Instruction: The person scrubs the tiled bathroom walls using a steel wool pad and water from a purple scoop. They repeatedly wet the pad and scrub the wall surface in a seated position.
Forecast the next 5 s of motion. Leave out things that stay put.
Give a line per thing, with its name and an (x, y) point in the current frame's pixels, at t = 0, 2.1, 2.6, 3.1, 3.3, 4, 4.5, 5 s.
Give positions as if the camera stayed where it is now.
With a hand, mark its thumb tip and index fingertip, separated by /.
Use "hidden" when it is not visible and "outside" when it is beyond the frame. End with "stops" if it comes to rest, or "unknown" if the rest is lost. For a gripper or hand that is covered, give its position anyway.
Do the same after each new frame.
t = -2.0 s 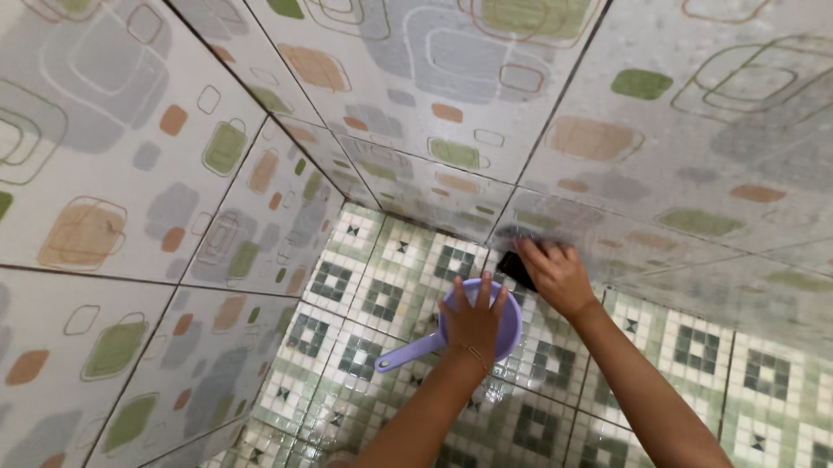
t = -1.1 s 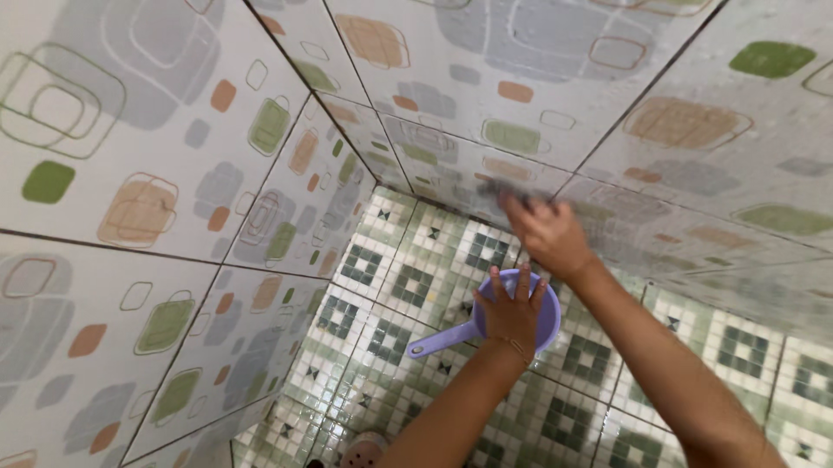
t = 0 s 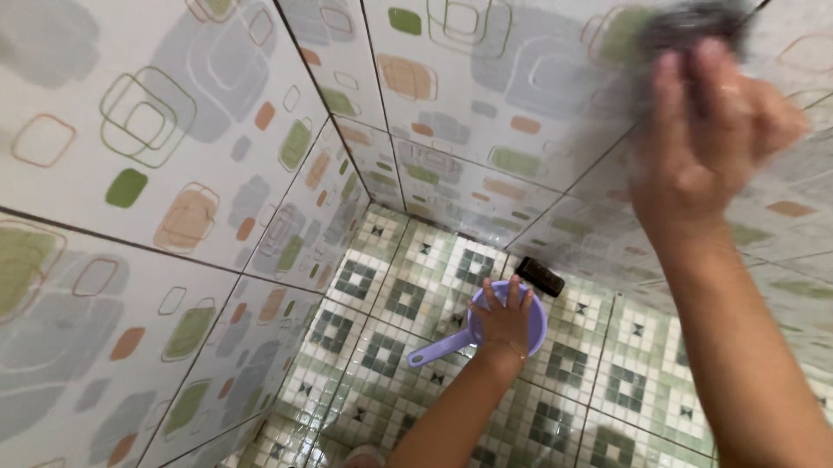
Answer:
steel wool pad: (694, 36) hidden outside (457, 93) (405, 122) (458, 308) (494, 255) hidden
purple plastic scoop: (506, 321) (503, 318) (503, 323) (484, 324) (471, 321) stops
left hand: (520, 337)/(531, 287) (523, 363)/(538, 287) (528, 367)/(538, 292) (509, 361)/(517, 287) (498, 361)/(505, 286) (442, 324)/(437, 292) (416, 300)/(417, 290) (449, 331)/(455, 283)
right hand: (638, 97)/(633, 72) outside outside outside (432, 150)/(401, 121) (457, 325)/(454, 308) (496, 272)/(494, 238) unknown

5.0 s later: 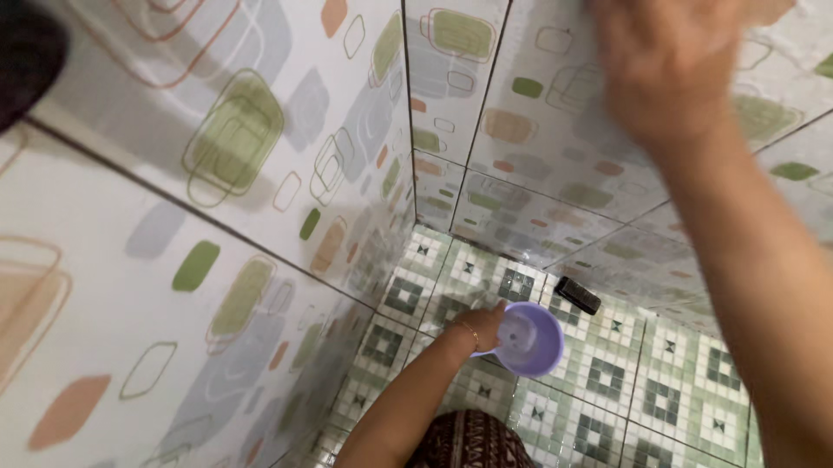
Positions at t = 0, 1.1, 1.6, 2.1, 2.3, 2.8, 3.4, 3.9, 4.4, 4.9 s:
steel wool pad: hidden hidden (425, 144) (424, 142) (424, 141) (511, 231) (521, 245) (419, 155) (520, 259) (421, 191)
left hand: (499, 344)/(502, 300) (429, 264)/(432, 234) (359, 289)/(364, 270) (355, 298)/(358, 288) (356, 301)/(359, 290) (360, 295)/(359, 288) (358, 297)/(357, 293) (354, 286)/(351, 284) (351, 284)/(350, 283) (351, 280)/(348, 271)

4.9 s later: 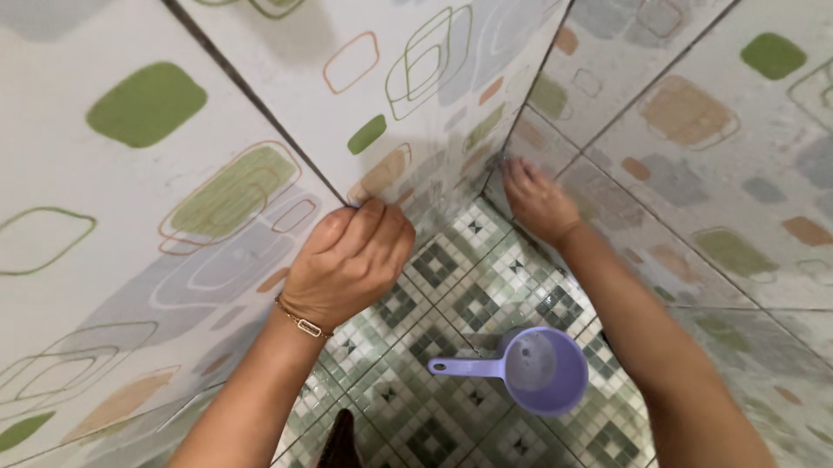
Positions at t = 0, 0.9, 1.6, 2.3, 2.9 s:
steel wool pad: (506, 162) (597, 306) (600, 284) (529, 204) (539, 94)
purple plastic scoop: (544, 371) (544, 371) (547, 372) (498, 327) (443, 293)
left hand: (392, 231)/(393, 219) (416, 258)/(420, 243) (540, 432)/(559, 342) (509, 377)/(504, 294) (470, 337)/(435, 263)
right hand: (518, 198)/(507, 168) (612, 343)/(599, 324) (606, 319)/(596, 291) (545, 241)/(535, 212) (541, 137)/(535, 108)

